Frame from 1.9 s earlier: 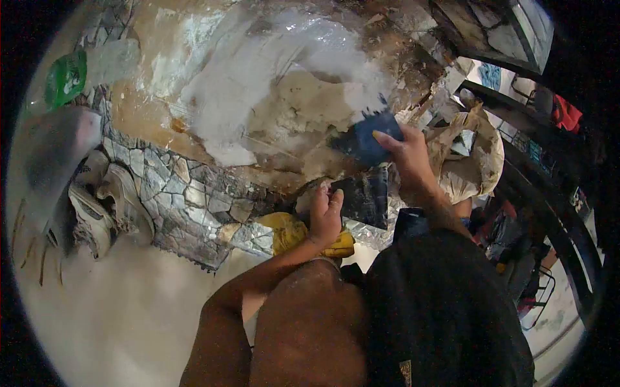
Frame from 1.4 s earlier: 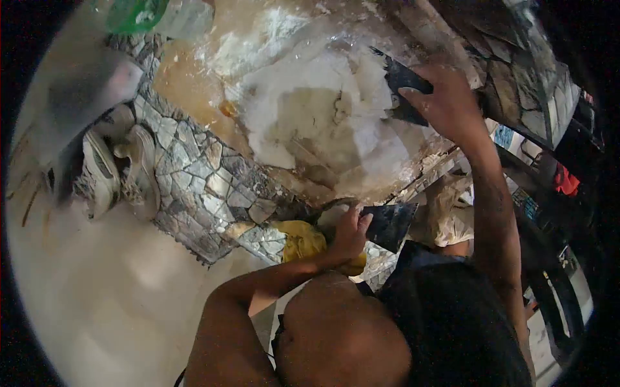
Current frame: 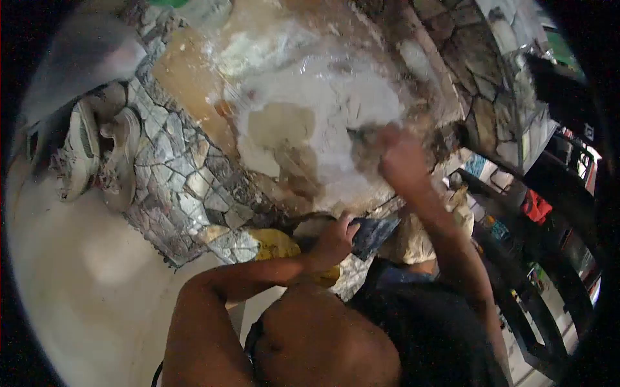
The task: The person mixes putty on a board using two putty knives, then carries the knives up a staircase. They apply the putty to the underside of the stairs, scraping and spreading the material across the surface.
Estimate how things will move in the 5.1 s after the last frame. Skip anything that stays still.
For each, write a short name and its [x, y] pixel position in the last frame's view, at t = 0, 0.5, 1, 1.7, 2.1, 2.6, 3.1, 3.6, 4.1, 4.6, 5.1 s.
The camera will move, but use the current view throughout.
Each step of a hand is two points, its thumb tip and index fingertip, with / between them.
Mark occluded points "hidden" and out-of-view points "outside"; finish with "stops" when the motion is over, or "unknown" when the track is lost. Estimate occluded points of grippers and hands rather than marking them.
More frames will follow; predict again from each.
dark steel putty knife: [372, 235] [375, 235] [374, 236] [374, 238] [374, 240] [373, 235] [383, 210] [380, 164] [373, 153] [394, 175] [397, 158]
dark steel putty knife: [366, 137] [356, 135] [352, 133] [354, 132] [354, 130] [348, 135] [404, 153] [394, 180] [401, 179] [414, 175] [426, 183]
left hand: [357, 228]/[350, 215] [360, 227]/[356, 216] [361, 226]/[354, 211] [363, 229]/[359, 214] [364, 230]/[359, 216] [366, 235]/[359, 214] [368, 219]/[377, 197] [366, 170]/[360, 151] [363, 161]/[359, 146] [389, 176]/[394, 168] [379, 173]/[383, 168]
right hand: [387, 154]/[376, 141] [379, 150]/[364, 139] [378, 150]/[363, 139] [377, 146]/[375, 129] [367, 150]/[365, 134] [364, 149]/[364, 134] [401, 161]/[404, 151] [398, 179]/[397, 175] [410, 187]/[417, 182] [406, 211]/[411, 204] [432, 210]/[437, 203]

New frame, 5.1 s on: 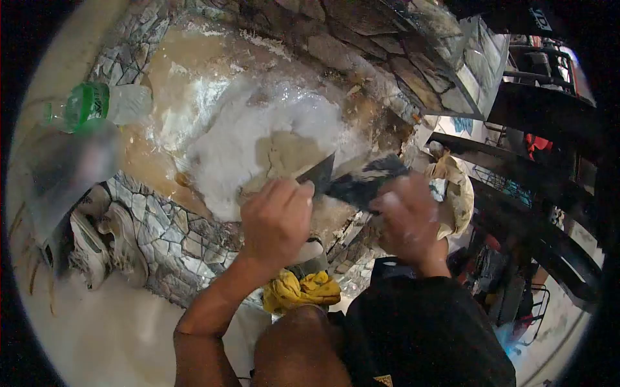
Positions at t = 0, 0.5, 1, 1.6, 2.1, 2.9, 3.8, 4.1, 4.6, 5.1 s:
dark steel putty knife: [318, 175] [300, 200] [266, 188] [310, 163] [290, 165] [317, 203] [297, 192] [300, 170] [336, 190] [290, 155]
dark steel putty knife: [366, 183] [321, 187] [362, 168] [345, 173] [336, 207] [407, 200] [361, 172] [370, 173] [344, 161] [372, 179]
left hand: [305, 197]/[305, 192] [325, 249]/[322, 243] [266, 196]/[261, 190] [302, 184]/[294, 177] [274, 162]/[266, 157] [295, 231]/[287, 222] [290, 202]/[285, 189] [287, 186]/[281, 173] [321, 217]/[318, 215] [289, 188]/[286, 183]
right hand: [385, 209]/[385, 200] [349, 212]/[335, 192] [378, 161]/[390, 158] [360, 181]/[383, 176] [357, 243]/[350, 238] [441, 223]/[446, 217] [376, 209]/[377, 208] [387, 209]/[391, 203] [356, 230]/[350, 222] [392, 208]/[397, 194]

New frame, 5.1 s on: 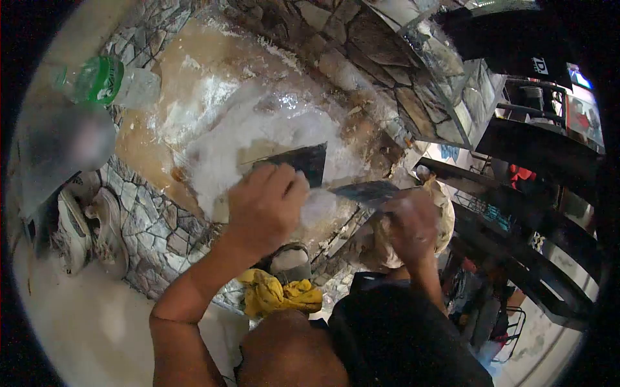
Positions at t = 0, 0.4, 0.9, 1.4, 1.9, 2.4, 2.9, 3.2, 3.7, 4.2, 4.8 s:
dark steel putty knife: [298, 164] [302, 198] [239, 161] [231, 160] [338, 254] [337, 257] [337, 254] [340, 247] [155, 152] [137, 166] [141, 162]
dark steel putty knife: [368, 193] [338, 180] [366, 189] [325, 163] [304, 147] [308, 147] [329, 159] [322, 163] [319, 159] [322, 154] [307, 152]
left hand: [294, 194]/[292, 189] [318, 238]/[313, 239] [226, 164]/[214, 153] [211, 158]/[201, 152] [336, 243]/[341, 237] [333, 245]/[340, 241] [333, 241]/[338, 237] [329, 234]/[335, 230] [138, 150]/[136, 147] [121, 177]/[130, 179] [121, 176]/[126, 181]
right hand: [383, 222]/[390, 209] [360, 194]/[353, 181] [379, 185]/[387, 180] [342, 153]/[344, 146] [339, 159]/[317, 141] [342, 156]/[319, 144] [338, 178]/[316, 171] [319, 179]/[307, 172] [329, 172]/[308, 168] [327, 173]/[312, 166] [324, 160]/[305, 156]

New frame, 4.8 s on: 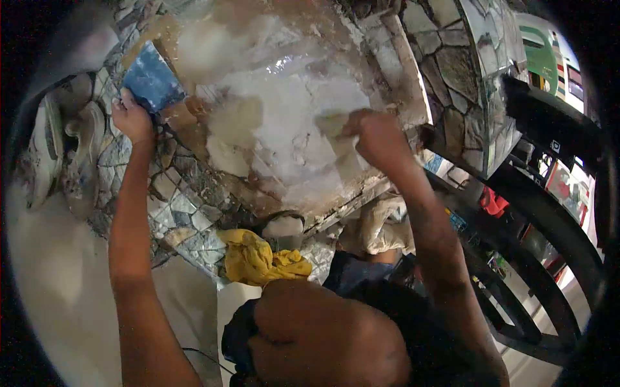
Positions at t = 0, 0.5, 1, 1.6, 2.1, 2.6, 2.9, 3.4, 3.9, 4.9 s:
dark steel putty knife: [349, 128] [337, 130] [334, 129] [334, 119] [325, 100] [333, 99] [330, 97] [320, 108] [306, 81] [335, 130]
right hand: [363, 140]/[345, 130] [358, 145]/[339, 136] [348, 135]/[334, 129] [353, 135]/[331, 125] [343, 118]/[329, 107] [345, 114]/[333, 105] [342, 105]/[329, 97] [324, 114]/[326, 108] [300, 98]/[301, 91] [335, 145]/[331, 136]

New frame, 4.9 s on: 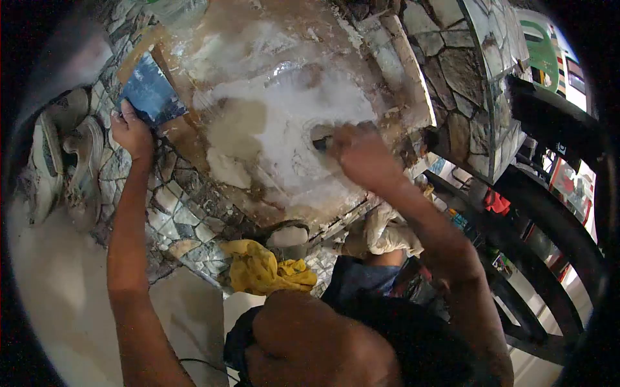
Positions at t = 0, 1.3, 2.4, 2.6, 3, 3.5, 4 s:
dark steel putty knife: [152, 91] [151, 93] [151, 92] [152, 91] [151, 91] [178, 88] [329, 137]
dark steel putty knife: [337, 139] [352, 152] [336, 160] [334, 159] [336, 166] [396, 176] [421, 158]
left hand: [125, 102]/[126, 112] [128, 99]/[130, 115] [125, 101]/[127, 111] [126, 100]/[129, 109] [129, 101]/[128, 112] [151, 95]/[153, 99] [309, 142]/[309, 127]
right hand: [338, 155]/[333, 146] [362, 141]/[364, 136] [345, 182]/[333, 163] [354, 184]/[341, 164] [352, 188]/[342, 173] [406, 176]/[409, 163] [420, 177]/[435, 158]

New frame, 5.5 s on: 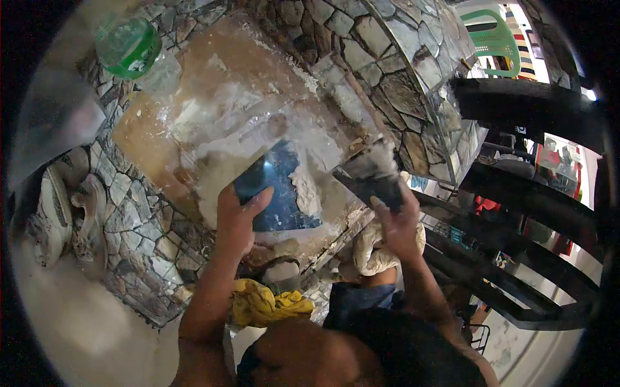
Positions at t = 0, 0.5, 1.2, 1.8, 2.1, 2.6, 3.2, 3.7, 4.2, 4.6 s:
dark steel putty knife: [277, 191] [300, 203] [300, 229] [280, 193] [299, 206] [296, 199] [295, 205] [292, 205] [331, 217] [327, 199]
dark steel putty knife: [372, 176] [344, 211] [342, 210] [376, 201] [352, 217] [359, 243] [334, 218] [343, 198] [346, 195] [350, 203]
left hand: [268, 191]/[264, 175] [288, 198]/[285, 190] [301, 213]/[305, 200] [280, 197]/[269, 184] [290, 205]/[284, 195] [290, 208]/[273, 195] [288, 216]/[275, 199] [284, 220]/[268, 204] [311, 243]/[314, 234] [312, 220]/[311, 216]
right hand: [375, 203]/[379, 183] [353, 235]/[342, 206] [355, 195]/[353, 185] [381, 216]/[389, 200] [360, 243]/[366, 238] [361, 257]/[365, 252] [342, 237]/[344, 220] [350, 218]/[353, 208] [348, 240]/[349, 228] [352, 244]/[352, 234]

